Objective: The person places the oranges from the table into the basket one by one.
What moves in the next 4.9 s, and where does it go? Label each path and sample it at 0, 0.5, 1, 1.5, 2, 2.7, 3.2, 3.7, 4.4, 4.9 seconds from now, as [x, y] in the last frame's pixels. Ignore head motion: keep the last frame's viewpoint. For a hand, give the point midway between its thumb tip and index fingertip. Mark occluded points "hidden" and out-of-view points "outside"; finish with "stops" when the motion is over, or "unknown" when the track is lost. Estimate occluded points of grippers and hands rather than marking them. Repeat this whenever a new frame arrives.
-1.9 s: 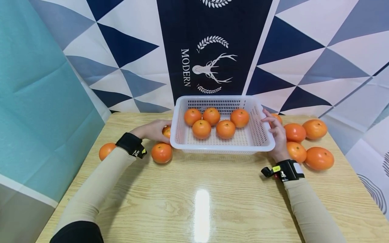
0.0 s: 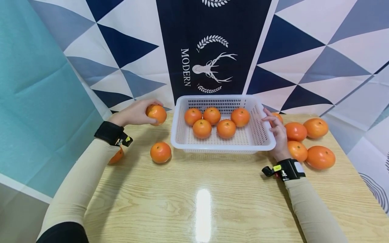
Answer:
orange: [156, 114] [175, 112] [196, 109] [217, 109] [234, 113] [246, 128] [245, 132] [243, 137] [239, 138] [240, 138]
left hand: [166, 114] [185, 112] [207, 109] [227, 109] [245, 113] [258, 129] [255, 133] [251, 139] [246, 142] [247, 141]

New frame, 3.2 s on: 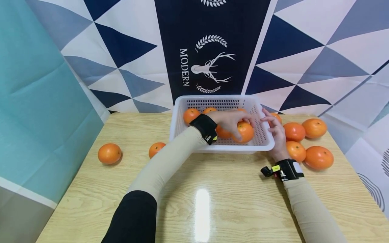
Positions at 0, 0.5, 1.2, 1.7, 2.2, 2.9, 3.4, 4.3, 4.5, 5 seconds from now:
orange: [244, 132] [242, 137] [238, 138] stops
left hand: [254, 133] [250, 139] [245, 142] [246, 141] [248, 130] [235, 123] [206, 123] [164, 129] [161, 131] [167, 144]

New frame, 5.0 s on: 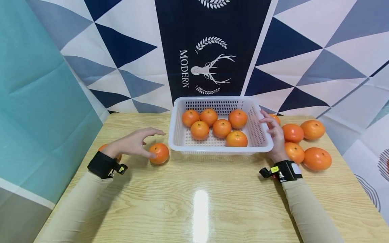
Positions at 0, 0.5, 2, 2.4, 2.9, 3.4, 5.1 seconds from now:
orange: [159, 153] [159, 153] [151, 143] [157, 135] [175, 127] [197, 125] [219, 134]
left hand: [167, 145] [168, 153] [163, 145] [167, 137] [186, 130] [208, 127] [227, 139]

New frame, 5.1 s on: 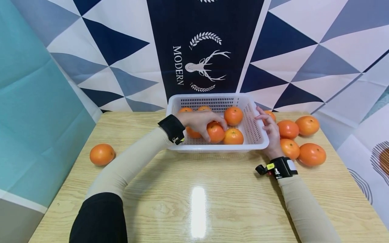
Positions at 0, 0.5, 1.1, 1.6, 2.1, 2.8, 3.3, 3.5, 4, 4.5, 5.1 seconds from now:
left hand: [223, 137] [220, 140] [203, 111] [201, 110] unknown

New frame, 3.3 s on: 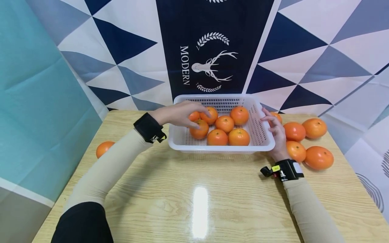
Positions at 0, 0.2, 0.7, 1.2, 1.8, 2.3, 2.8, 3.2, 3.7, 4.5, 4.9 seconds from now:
orange: [107, 151] [107, 151] [107, 151] [107, 151] [107, 151] [107, 151] [109, 151] [108, 151] [117, 141] [127, 127] [142, 120]
left hand: [211, 123] [202, 122] [178, 123] [153, 123] [124, 136] [121, 150] [121, 153] [119, 155] [130, 144] [141, 127] [155, 122]

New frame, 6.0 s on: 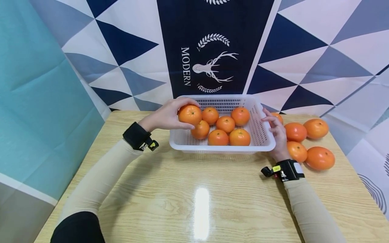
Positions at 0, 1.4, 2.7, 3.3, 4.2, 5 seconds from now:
orange: [190, 115] [192, 135] [191, 139] stops
left hand: [203, 117] [201, 136] [200, 142] [202, 145] [200, 134] [182, 122]

